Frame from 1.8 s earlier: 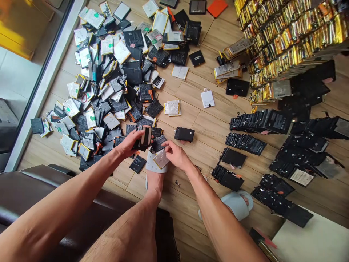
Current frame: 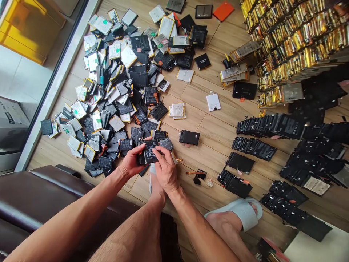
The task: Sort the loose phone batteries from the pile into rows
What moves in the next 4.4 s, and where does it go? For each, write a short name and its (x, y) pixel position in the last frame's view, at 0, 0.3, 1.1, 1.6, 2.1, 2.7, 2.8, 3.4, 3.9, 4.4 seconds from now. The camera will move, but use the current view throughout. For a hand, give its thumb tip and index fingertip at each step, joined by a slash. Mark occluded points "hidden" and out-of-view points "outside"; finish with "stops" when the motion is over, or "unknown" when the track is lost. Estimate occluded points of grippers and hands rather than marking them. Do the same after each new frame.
stack of black batteries: (147, 154) (148, 153) (149, 147) (151, 162) (151, 160) (158, 158) (158, 159) (152, 159) (153, 156) (156, 158)
black battery with printed label: (152, 153) (156, 151) (162, 153) (166, 154) (156, 158) (181, 149) (191, 140) (189, 136) (186, 137) (188, 136)
left hand: (148, 144)/(153, 137) (154, 154)/(155, 140) (160, 156)/(158, 138) (160, 158)/(159, 151) (149, 145)/(158, 146) (161, 149)/(164, 145) (163, 151)/(164, 146) (146, 145)/(158, 146) (150, 144)/(156, 144) (160, 154)/(158, 147)
right hand: (160, 160)/(151, 148) (165, 156)/(167, 143) (164, 158)/(164, 158) (168, 152)/(169, 150) (160, 156)/(158, 153) (186, 146)/(184, 142) (194, 140)/(190, 137) (189, 137)/(187, 127) (188, 143)/(185, 127) (185, 144)/(186, 131)

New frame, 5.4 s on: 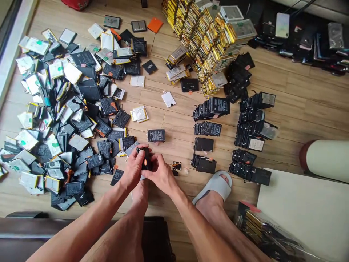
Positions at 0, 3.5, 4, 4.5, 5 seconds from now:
stack of black batteries: (145, 159) (202, 163) (203, 166) (208, 166) (210, 166)
left hand: (145, 149)/(148, 147) (145, 183)/(148, 181) (111, 183)/(107, 185) (161, 171)/(161, 169) (168, 180)/(166, 181)
right hand: (140, 174)/(149, 162) (203, 169)/(201, 158) (205, 175)/(202, 156) (216, 174)/(211, 159) (219, 175)/(217, 158)

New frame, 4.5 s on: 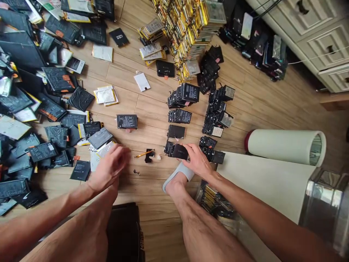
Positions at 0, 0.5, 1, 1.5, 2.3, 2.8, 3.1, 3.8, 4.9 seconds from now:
small black battery: (81, 170) (81, 170) (81, 170) (87, 166) (70, 164) (83, 156) hidden hidden hidden
dark grey battery: (100, 138) (100, 138) (100, 138) (100, 138) (100, 138) (99, 139) (76, 154) hidden hidden
bundle of black batteries: hidden hidden hidden hidden hidden hidden hidden (61, 161) (42, 155)
left hand: (129, 157)/(130, 155) (138, 167)/(137, 167) (120, 173)/(119, 175) (97, 173)/(95, 176) (79, 166)/(73, 164) (78, 152)/(85, 148) (58, 143)/(79, 141) (69, 152)/(68, 150) (27, 136)/(43, 139)
right hand: (184, 158)/(181, 145) (187, 158)/(186, 143) (182, 158)/(180, 144) (181, 159)/(181, 145) (111, 143)/(115, 137) (105, 142)/(107, 137) (91, 155)/(84, 155) (91, 136)/(90, 127) (70, 130)/(70, 127)

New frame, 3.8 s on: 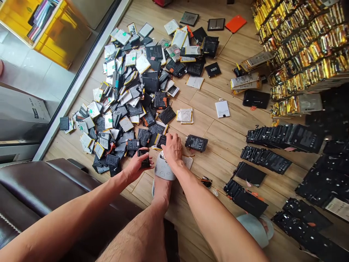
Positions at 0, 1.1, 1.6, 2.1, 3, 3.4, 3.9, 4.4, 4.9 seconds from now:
bundle of black batteries: (143, 157) (138, 149) (142, 149) (110, 159) (123, 158) (123, 157) (123, 155) stops
flat black battery: hidden hidden hidden hidden (146, 133) (146, 133) (151, 132) (148, 145) (145, 150)
left hand: (151, 153)/(148, 150) (138, 135)/(140, 138) (145, 149)/(143, 137) (114, 140)/(124, 145) (120, 139)/(134, 146) (129, 152)/(131, 146) (130, 154)/(130, 145) (132, 151)/(131, 143) (127, 146)/(131, 142)
right hand: (163, 144)/(165, 137) (156, 137)/(156, 134) (156, 147)/(157, 144) (157, 142)/(156, 140) (138, 157)/(135, 151) (139, 160)/(129, 156) (159, 133)/(161, 130) (151, 144)/(154, 142) (149, 152)/(149, 148)

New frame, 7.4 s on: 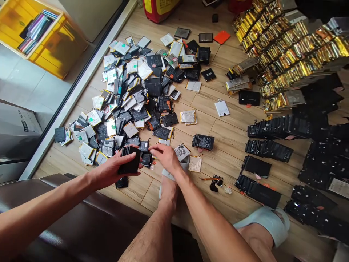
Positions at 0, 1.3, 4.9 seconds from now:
bundle of black batteries: (129, 161) (113, 160) hidden
left hand: (136, 154)/(137, 148) (121, 160)/(117, 148) unknown
right hand: (153, 150)/(149, 149) (129, 159)/(124, 153) (207, 140)/(206, 137)

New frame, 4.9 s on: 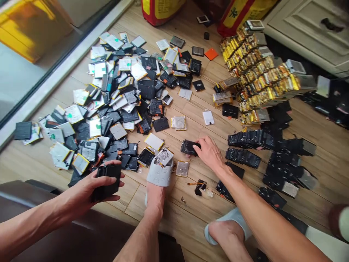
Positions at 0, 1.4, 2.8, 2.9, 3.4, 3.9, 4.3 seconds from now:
bundle of black batteries: hidden (104, 179) (104, 176) (104, 176) (104, 178) (103, 180) (155, 172)
black battery with orange strip: hidden (145, 155) (118, 184) (117, 184) (120, 172) (127, 176) (173, 170)
right hand: (195, 146)/(194, 143) (147, 157)/(148, 152) (128, 163)/(126, 160) (125, 164)/(124, 158) (126, 158)/(127, 153) (125, 174)/(132, 160) (175, 168)/(172, 171)

